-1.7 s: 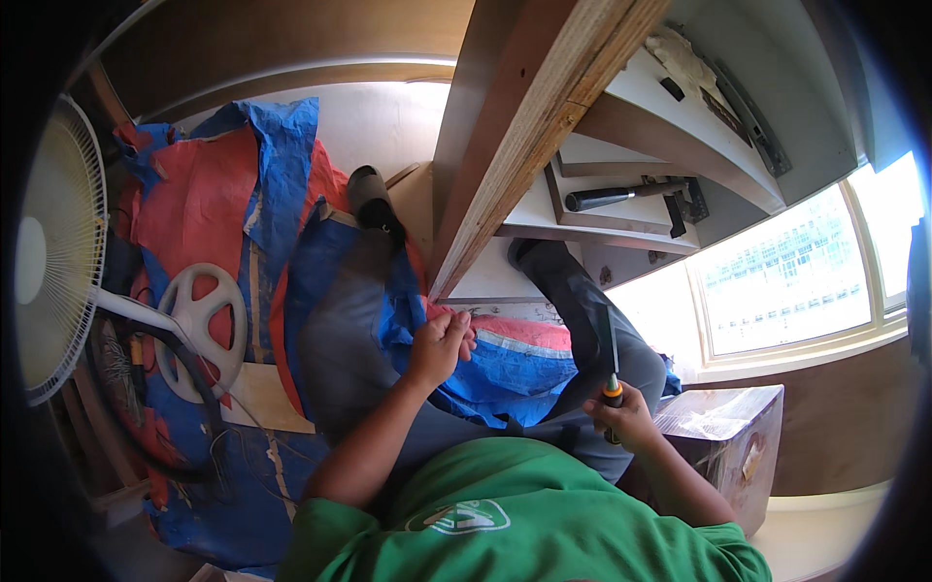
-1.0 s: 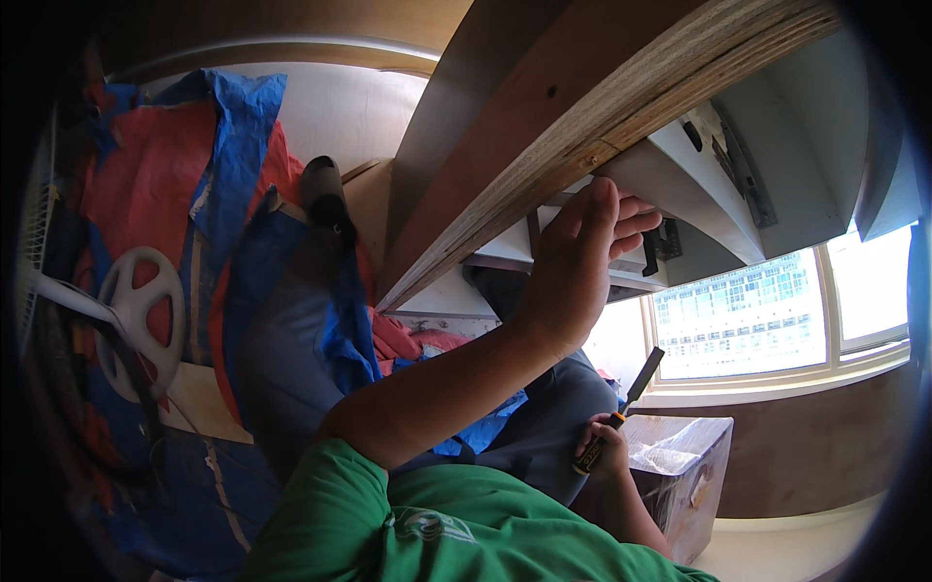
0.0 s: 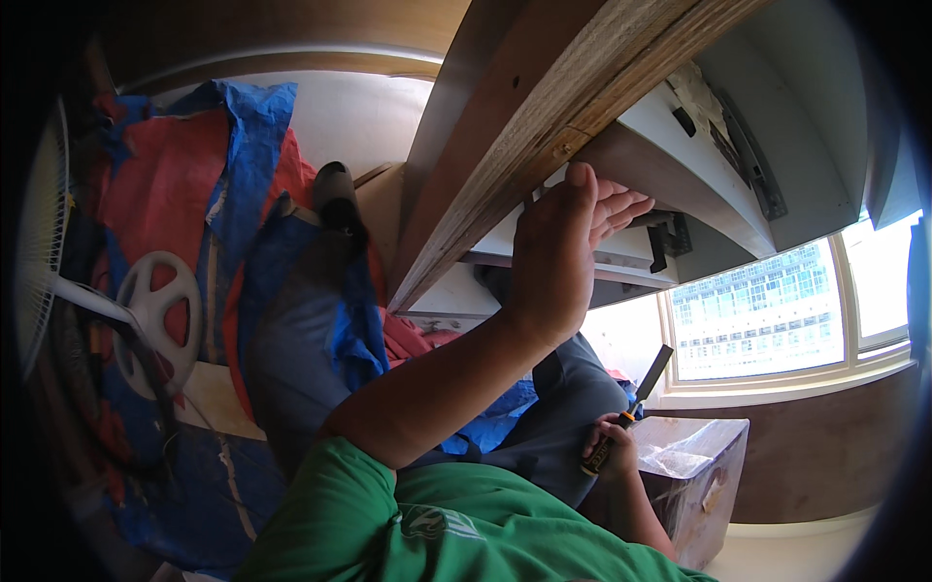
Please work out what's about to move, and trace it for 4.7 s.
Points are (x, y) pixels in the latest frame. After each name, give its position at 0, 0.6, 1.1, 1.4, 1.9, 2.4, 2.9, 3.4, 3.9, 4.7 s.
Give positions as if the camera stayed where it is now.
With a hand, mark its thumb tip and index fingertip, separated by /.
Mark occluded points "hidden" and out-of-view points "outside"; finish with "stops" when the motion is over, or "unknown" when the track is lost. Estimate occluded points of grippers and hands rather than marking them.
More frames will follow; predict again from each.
chisel with black and orange handle: (629, 413) (628, 413) (628, 414) (658, 405) (697, 361) (700, 379) (683, 345) (678, 399) (670, 408) (691, 416)
left hand: (571, 165)/(627, 189) (571, 158)/(613, 180) (570, 148)/(606, 172) (574, 175)/(591, 188) (464, 366)/(458, 368) (462, 364)/(454, 362) stops

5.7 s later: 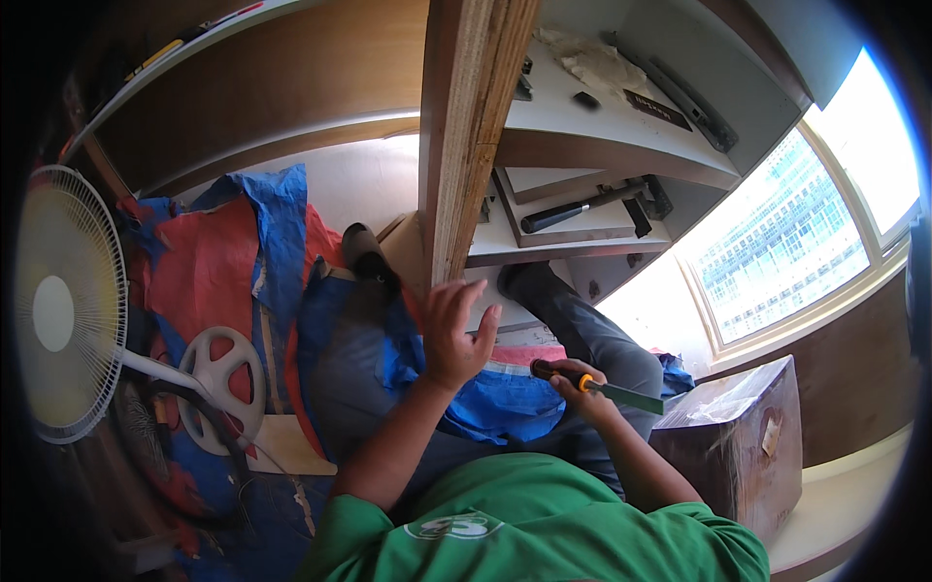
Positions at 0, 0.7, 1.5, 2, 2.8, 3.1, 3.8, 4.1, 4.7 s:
chisel with black and orange handle: (594, 386) (548, 408) (549, 404) (554, 398) (557, 389) (551, 395) (545, 403) stops
left hand: (492, 307)/(482, 284) (594, 165)/(633, 132) (604, 160)/(653, 140) (558, 155)/(619, 130) (535, 231)/(571, 210) (600, 356)/(595, 324) (615, 345)/(608, 355) (608, 331)/(610, 350) (577, 302)/(574, 316)
right hand: (550, 378)/(551, 365) (522, 403)/(522, 386) (527, 398)/(523, 388) (530, 393)/(526, 383) (531, 393)/(529, 398) (527, 404)/(525, 406) (527, 424)/(520, 424) stops

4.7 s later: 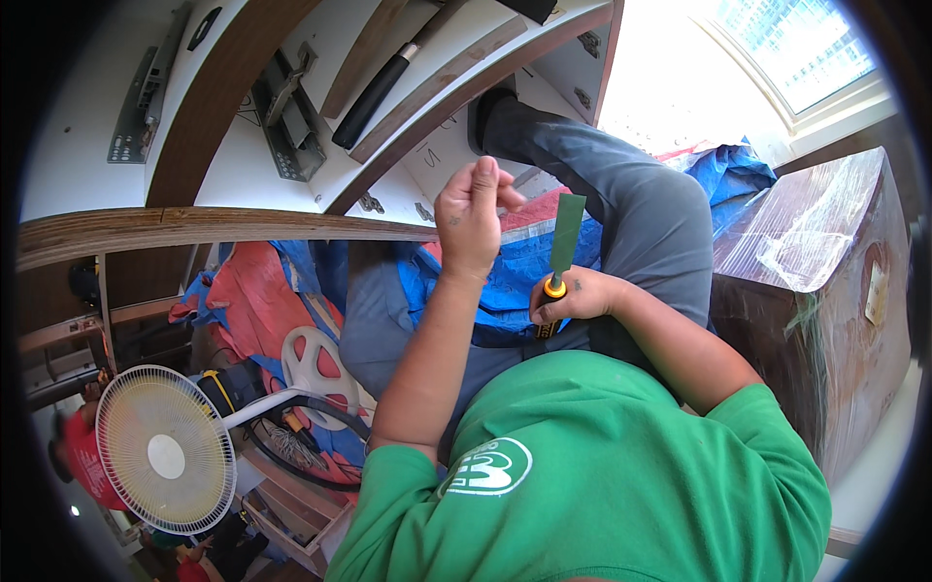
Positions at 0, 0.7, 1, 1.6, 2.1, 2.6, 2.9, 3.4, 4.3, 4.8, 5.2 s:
chisel with black and orange handle: (556, 281) (555, 283) (548, 283) (549, 262) stops
left hand: (499, 163)/(515, 178) (580, 213)/(582, 201) (553, 209)/(564, 217) (517, 212)/(534, 176) (517, 209)/(522, 180) (517, 210)/(503, 184) (514, 206)/(504, 194) (508, 202)/(515, 193) (504, 217)/(487, 174) (506, 214)/(496, 178) (491, 214)/(487, 183)
right hand: (537, 323)/(534, 318) (536, 324)/(534, 319) (532, 325)/(537, 316) (525, 290)/(544, 287) (527, 286)/(539, 278) (526, 288)/(538, 280) (525, 287)/(535, 278) (527, 290)/(537, 283) stops

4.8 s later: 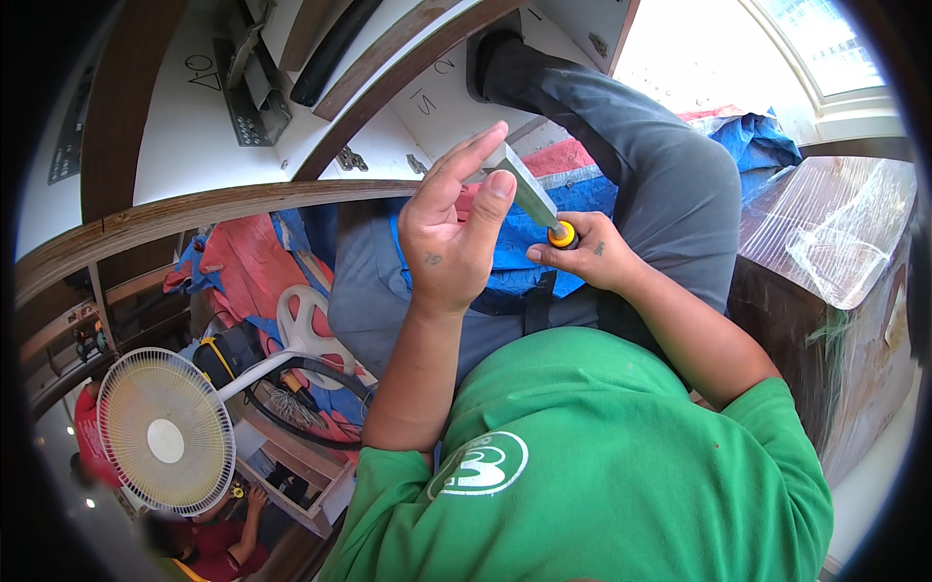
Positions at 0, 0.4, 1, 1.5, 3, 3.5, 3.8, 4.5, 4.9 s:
left hand: (506, 179)/(495, 134) (488, 178)/(484, 138) (491, 174)/(491, 148) (502, 190)/(502, 167) (418, 170)/(443, 184) (451, 188)/(451, 168) (444, 198)/(452, 170) (449, 189)/(455, 193) (399, 179)/(426, 201)

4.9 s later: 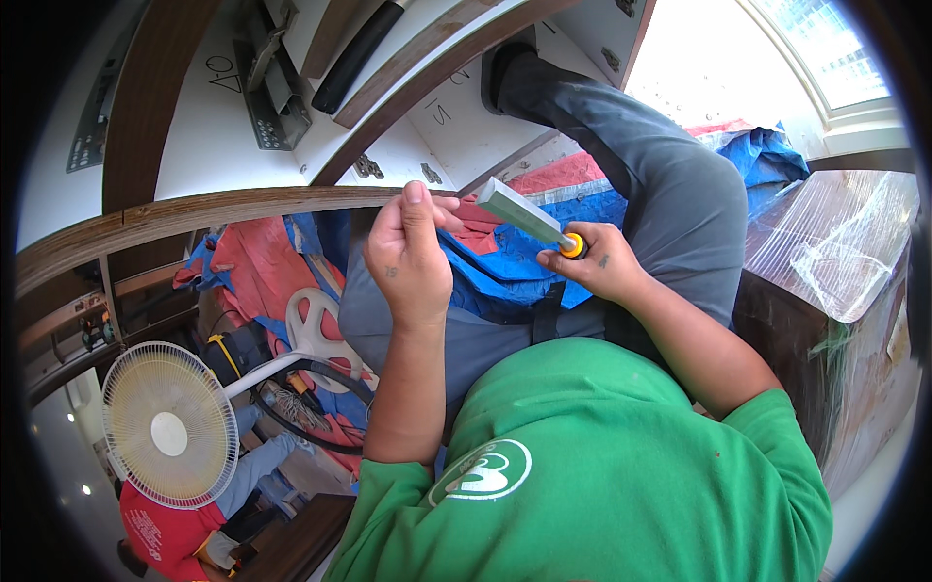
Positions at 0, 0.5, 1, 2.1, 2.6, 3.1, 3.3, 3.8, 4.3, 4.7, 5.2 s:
chisel with black and orange handle: (565, 242) (566, 242) (566, 241) (555, 248) (539, 245) (502, 218) (501, 250) (408, 160) (447, 59) outside outside
left hand: (415, 188)/(441, 211) (453, 197)/(470, 174) (497, 212)/(498, 160) (462, 204)/(481, 194) (355, 237)/(390, 223) (350, 225)/(378, 163) (354, 230)/(387, 195) (284, 195)/(298, 142) (309, 121)/(396, 138) outside/(461, 34) outside
right hand: (540, 260)/(560, 256) (539, 263)/(556, 258) (540, 262)/(558, 259) (544, 289)/(560, 274) (548, 306)/(550, 283) (568, 256)/(574, 209) (555, 294)/(533, 244) (465, 187)/(464, 130) (476, 87)/(515, 39) outside outside

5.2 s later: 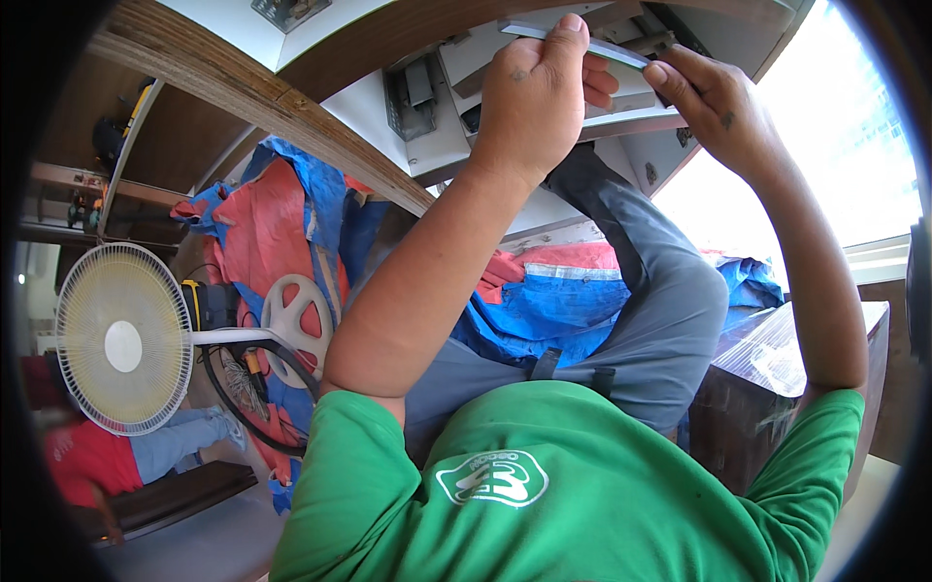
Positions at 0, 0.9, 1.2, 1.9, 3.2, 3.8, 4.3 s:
chisel with black and orange handle: (642, 64) (646, 63) (655, 61) (657, 68) (620, 64) (619, 54) (613, 46)
left hand: (568, 18)/(604, 79) (584, 18)/(604, 76) (575, 21)/(602, 76) (583, 23)/(608, 78) (552, 25)/(580, 73) (576, 25)/(598, 74) (548, 23)/(579, 75)
right hand: (648, 78)/(656, 75) (659, 79)/(663, 86) (658, 71)/(664, 77) (662, 80)/(667, 85) (617, 93)/(650, 94) (611, 69)/(640, 78) (607, 59)/(666, 87)

